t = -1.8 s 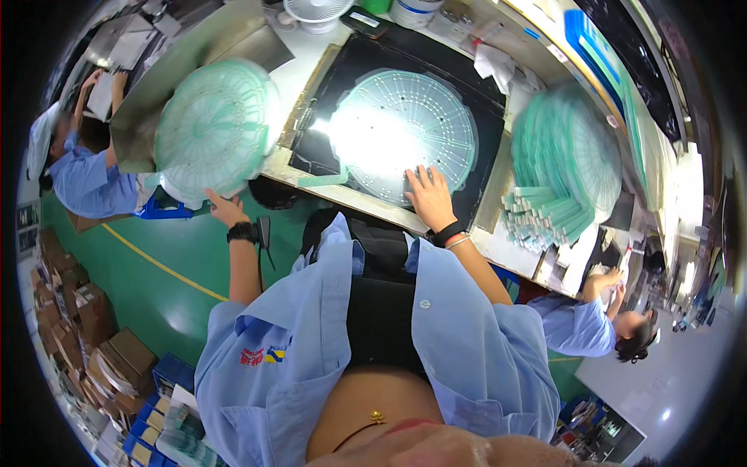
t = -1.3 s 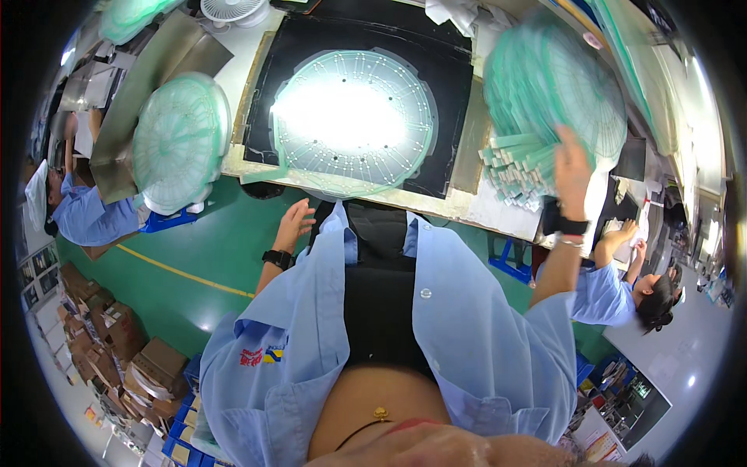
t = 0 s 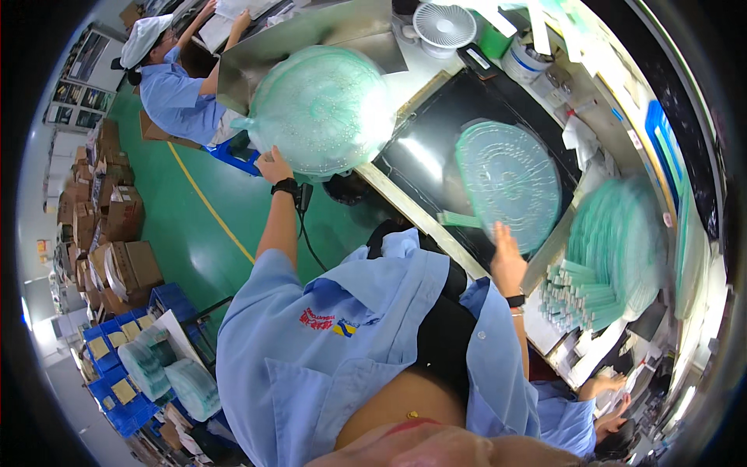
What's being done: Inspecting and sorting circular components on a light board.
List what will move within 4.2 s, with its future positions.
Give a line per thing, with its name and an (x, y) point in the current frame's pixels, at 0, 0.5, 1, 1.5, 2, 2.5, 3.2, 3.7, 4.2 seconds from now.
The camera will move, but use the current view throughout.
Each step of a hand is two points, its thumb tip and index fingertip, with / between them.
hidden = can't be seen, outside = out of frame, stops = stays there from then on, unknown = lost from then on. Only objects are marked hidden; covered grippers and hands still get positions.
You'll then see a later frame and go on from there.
round translucent green circuit sheet: (509, 187) (469, 168) (466, 168) (457, 172) (455, 169) (443, 180) (320, 105) (315, 105) (310, 103)
round translucent green circuit sheet: (624, 248) (624, 248) (624, 248) (624, 248) (624, 248) (623, 259) (470, 182) stops
left hand: (273, 145)/(271, 154) (270, 148)/(264, 153) (263, 154)/(271, 156) (379, 236)/(376, 231) (419, 204)/(410, 215) (392, 205)/(398, 209) (267, 131)/(257, 144) (279, 141)/(286, 150) (358, 255)/(359, 246)
right hand: (502, 248)/(500, 221) (451, 236)/(449, 212) (451, 239)/(449, 215) (583, 276)/(588, 262) (629, 312)/(645, 285) (592, 307)/(598, 285) (450, 250)/(449, 223) (449, 247)/(453, 225) (589, 289)/(600, 273)

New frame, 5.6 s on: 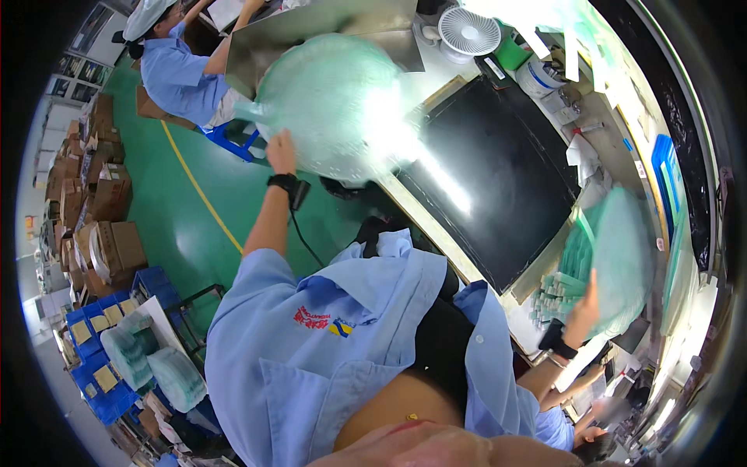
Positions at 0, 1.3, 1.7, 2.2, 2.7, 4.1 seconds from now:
round translucent green circuit sheet: (336, 107) (321, 92) (321, 92) (321, 92) (321, 92) hidden
round translucent green circuit sheet: (619, 259) (456, 187) (459, 180) (461, 180) (418, 154) (329, 95)
round translucent green circuit sheet: hidden (617, 268) (617, 268) (615, 269) (602, 256) (475, 188)
left hand: (287, 131)/(289, 140) (372, 234)/(369, 233) (421, 216)/(416, 225) (430, 219)/(425, 234) (352, 169)/(358, 168) (365, 207)/(358, 208)
right hand: (586, 297)/(592, 272) (585, 303)/(594, 288) (604, 336)/(623, 304) (606, 340)/(618, 318) (574, 314)/(580, 292) (479, 261)/(487, 245)

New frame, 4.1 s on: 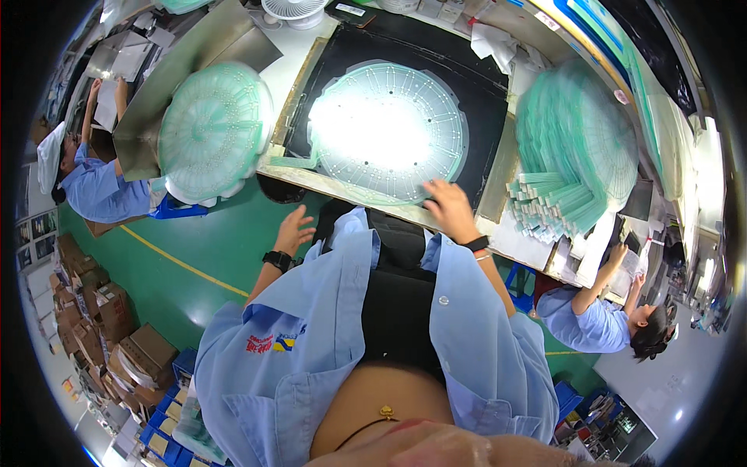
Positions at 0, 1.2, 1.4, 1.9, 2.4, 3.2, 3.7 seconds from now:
round translucent green circuit sheet: (388, 133) (386, 134) (385, 136) (385, 134) (384, 139) (223, 134) (216, 128)
round translucent green circuit sheet: (586, 140) (586, 140) (586, 140) (586, 140) (586, 140) (588, 141) (390, 122)
left hand: (300, 207)/(300, 209) (405, 157)/(389, 122) (425, 213)/(437, 185) (429, 217)/(441, 188) (347, 200)/(360, 217) (200, 190)/(205, 193) (190, 183)/(192, 191)
right hand: (429, 202)/(428, 183) (454, 162)/(451, 142) (463, 160)/(451, 142) (463, 158)/(449, 140) (602, 180)/(605, 150) (611, 204)/(608, 177) (418, 190)/(402, 167)

